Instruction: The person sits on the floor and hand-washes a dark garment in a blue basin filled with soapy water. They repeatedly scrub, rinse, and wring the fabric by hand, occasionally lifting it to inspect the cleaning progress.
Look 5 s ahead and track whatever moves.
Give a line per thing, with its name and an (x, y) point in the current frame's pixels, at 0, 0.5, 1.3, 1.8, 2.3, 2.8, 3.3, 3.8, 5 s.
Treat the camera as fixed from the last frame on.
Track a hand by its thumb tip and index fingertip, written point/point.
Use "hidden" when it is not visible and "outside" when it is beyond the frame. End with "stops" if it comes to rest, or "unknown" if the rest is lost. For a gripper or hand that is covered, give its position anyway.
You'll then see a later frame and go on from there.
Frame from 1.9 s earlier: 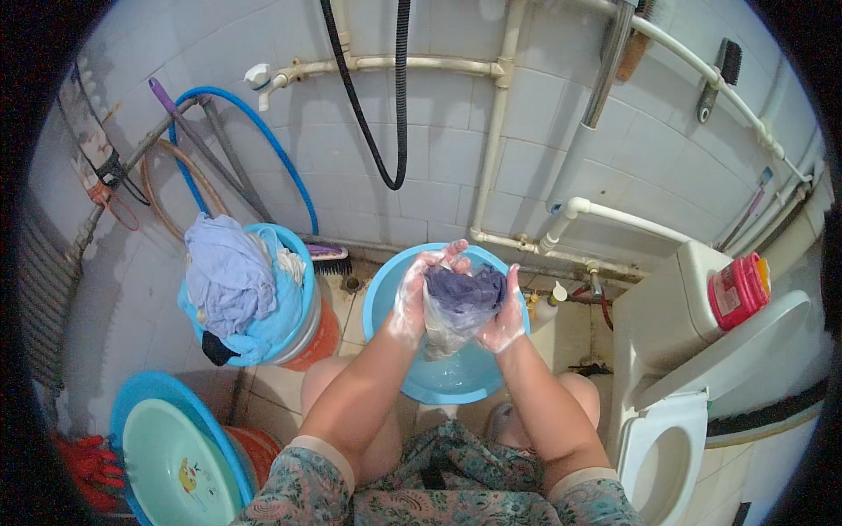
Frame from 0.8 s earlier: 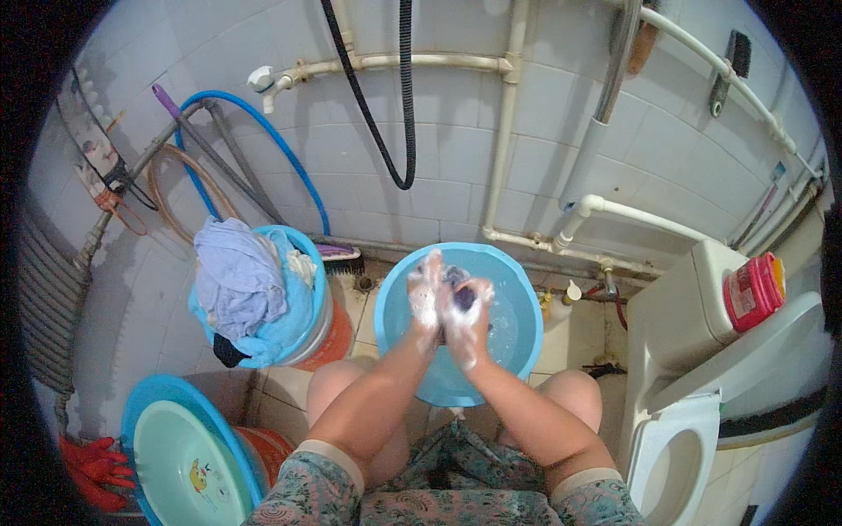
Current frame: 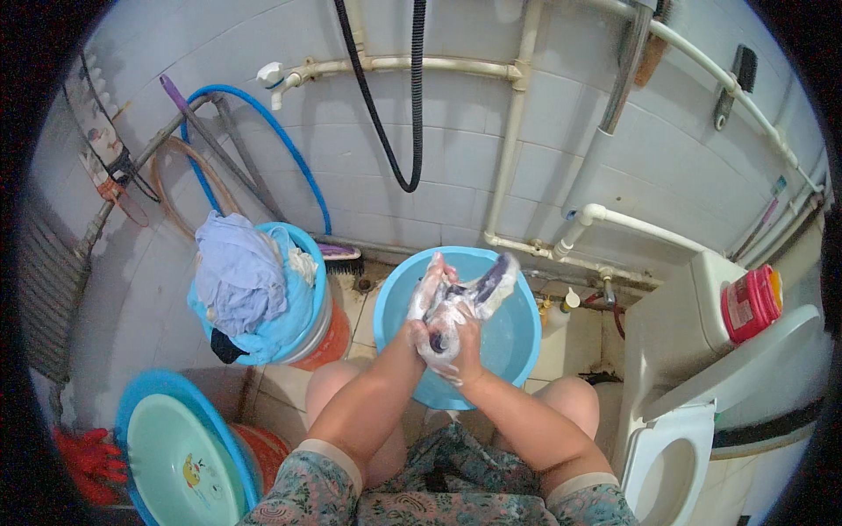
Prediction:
dark purple and beige garment: (468, 301) (479, 306) (466, 274) (478, 287) (480, 285) (484, 287) (478, 299) (472, 288) (490, 302)
left hand: (439, 259)/(450, 277) (469, 274)/(471, 272) (438, 251)/(442, 251) (457, 268)/(470, 273) (464, 260)/(474, 266) (462, 260)/(478, 270) (454, 261)/(462, 280) (443, 251)/(454, 256) (476, 272)/(489, 279)
right hand: (430, 314)/(444, 318) (485, 276)/(491, 284) (486, 274)/(504, 250) (469, 281)/(482, 273) (514, 263)/(482, 264) (502, 277)/(503, 256) (474, 285)/(483, 286) (492, 273)/(477, 273) (510, 261)/(503, 261)

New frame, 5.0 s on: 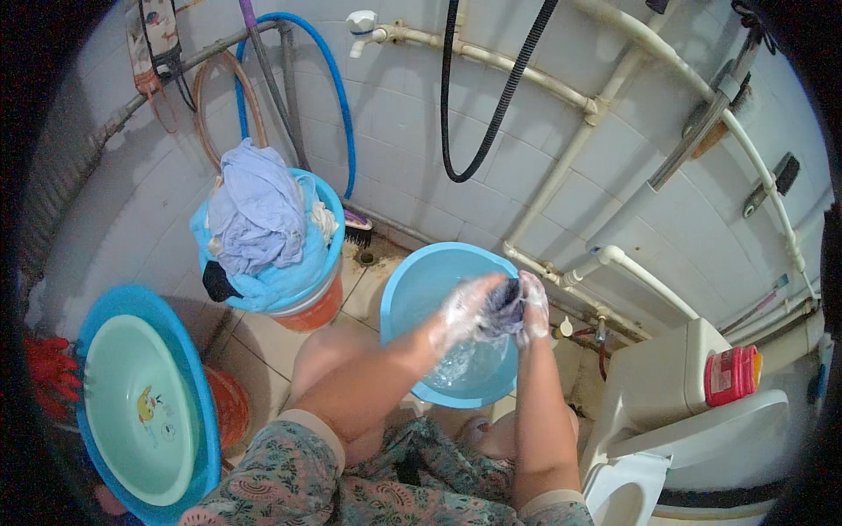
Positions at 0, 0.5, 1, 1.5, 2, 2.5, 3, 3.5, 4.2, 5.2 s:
dark purple and beige garment: (501, 309) (489, 292) (484, 303) (488, 312) (504, 292) (476, 295) (476, 284) (467, 302) (480, 295) (483, 292)
left hand: (501, 277)/(510, 287) (477, 251)/(491, 264) (474, 280)/(490, 281) (493, 278)/(506, 288) (490, 263)/(508, 270) (466, 271)/(477, 270) (467, 257)/(481, 261) (474, 246)/(478, 256) (461, 238)/(458, 262) (474, 263)/(492, 271)
right hand: (528, 275)/(520, 274) (509, 280)/(508, 271) (497, 276)/(495, 291) (517, 276)/(494, 275) (540, 275)/(538, 273) (480, 284)/(486, 284) (500, 283)/(478, 276) (451, 313)/(463, 317) (507, 284)/(496, 269) (471, 292)/(481, 298)

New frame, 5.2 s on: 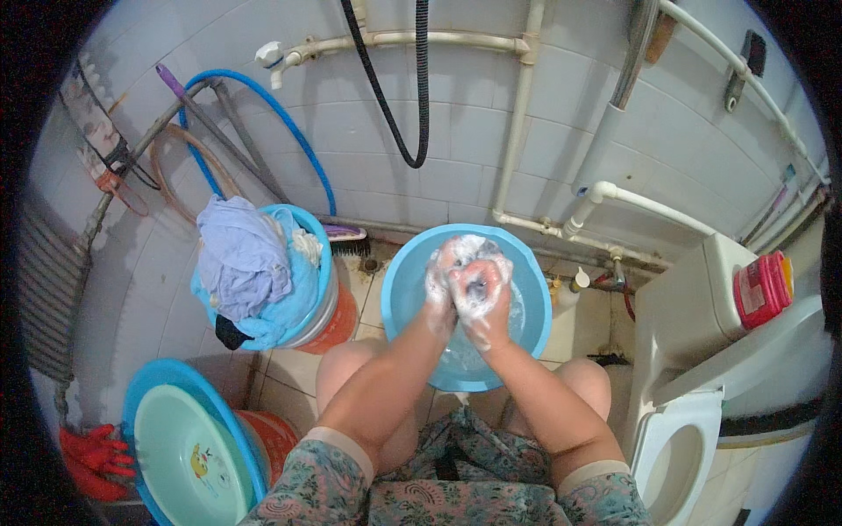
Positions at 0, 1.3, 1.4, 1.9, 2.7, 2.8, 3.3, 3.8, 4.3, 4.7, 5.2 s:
dark purple and beige garment: (474, 270) (483, 288) (488, 290) (487, 266) (446, 285) (465, 272) (476, 285) (488, 273) (484, 273) (492, 273) (475, 289)
left hand: (458, 243)/(480, 245) (470, 259)/(481, 252) (473, 260)/(484, 252) (477, 243)/(475, 256) (433, 228)/(453, 240) (446, 241)/(462, 249) (465, 233)/(472, 242) (459, 239)/(477, 250) (459, 225)/(473, 231) (459, 235)/(483, 234) (458, 250)/(475, 260)
right hand: (458, 274)/(470, 276) (479, 259)/(493, 262) (485, 257)/(497, 263) (514, 242)/(482, 244) (432, 307)/(449, 286) (455, 280)/(471, 271) (496, 252)/(495, 251) (521, 239)/(518, 237) (520, 239)/(498, 238) (519, 249)/(529, 233) (471, 269)/(486, 274)

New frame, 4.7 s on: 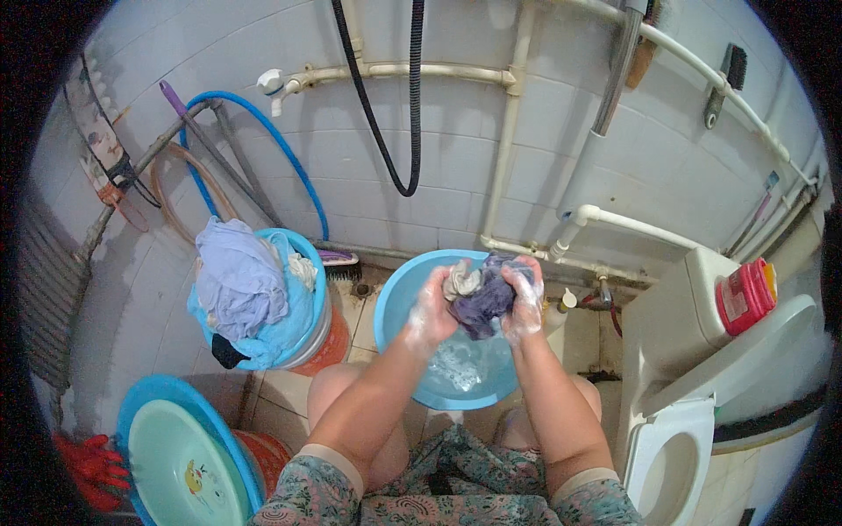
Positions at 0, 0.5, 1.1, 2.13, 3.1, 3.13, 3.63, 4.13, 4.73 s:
dark purple and beige garment: (480, 296) (463, 312) (463, 300) (465, 312) (470, 296) (469, 298) (473, 307) (477, 289) (460, 299)
left hand: (448, 261)/(471, 259) (447, 275)/(463, 284) (450, 260)/(451, 257) (456, 276)/(473, 285) (454, 258)/(477, 268) (455, 258)/(476, 267) (462, 277)/(478, 278) (453, 265)/(468, 255) (452, 260)/(459, 262)
right hand: (505, 272)/(514, 257) (460, 292)/(474, 297) (479, 276)/(477, 277) (453, 302)/(465, 304) (485, 283)/(484, 272) (480, 287)/(482, 277) (485, 272)/(491, 267) (505, 272)/(495, 264) (458, 295)/(463, 288)

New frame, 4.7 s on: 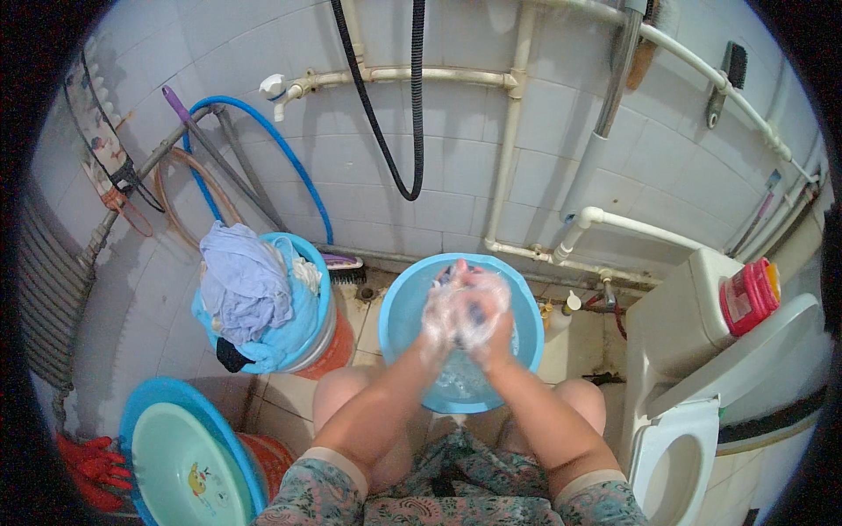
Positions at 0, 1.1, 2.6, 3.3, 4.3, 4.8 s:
dark purple and beige garment: (464, 302) (454, 308) (452, 312) (484, 300) (469, 307) (472, 302)
left hand: (456, 264)/(463, 265) (448, 266)/(453, 267) (453, 270)/(458, 269) (474, 271)/(480, 271) (455, 277)/(471, 282) (443, 259)/(456, 262)
right hand: (462, 298)/(468, 292) (450, 314)/(454, 304) (450, 315)/(452, 305) (508, 274)/(497, 273) (459, 306)/(467, 287) (497, 287)/(475, 284)

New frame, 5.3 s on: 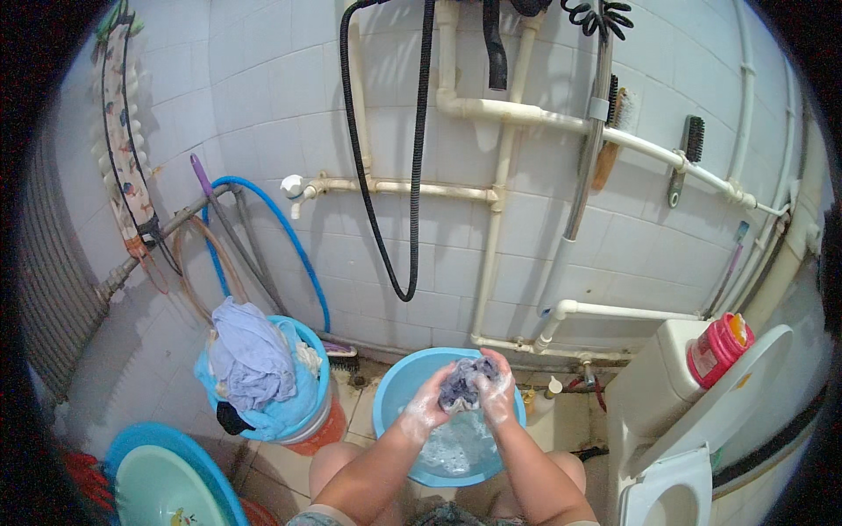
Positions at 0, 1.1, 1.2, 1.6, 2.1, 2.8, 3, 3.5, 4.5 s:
dark purple and beige garment: (467, 384) (452, 375) (460, 381) (467, 383) (447, 391) (463, 384) (477, 386) (461, 393) (468, 380)
left hand: (449, 364)/(465, 366) (418, 345)/(432, 345) (425, 348)/(444, 348) (452, 364)/(461, 364) (434, 365)/(451, 373) (443, 355)/(462, 357) (455, 361)/(474, 367) (441, 370)/(461, 371) (440, 360)/(446, 361)
right hand: (472, 378)/(479, 357) (491, 361)/(472, 360) (492, 360)/(476, 361) (472, 374)/(483, 355) (436, 392)/(447, 390) (482, 367)/(479, 362) (484, 367)/(488, 355) (449, 378)/(456, 374) (478, 379)/(483, 362)

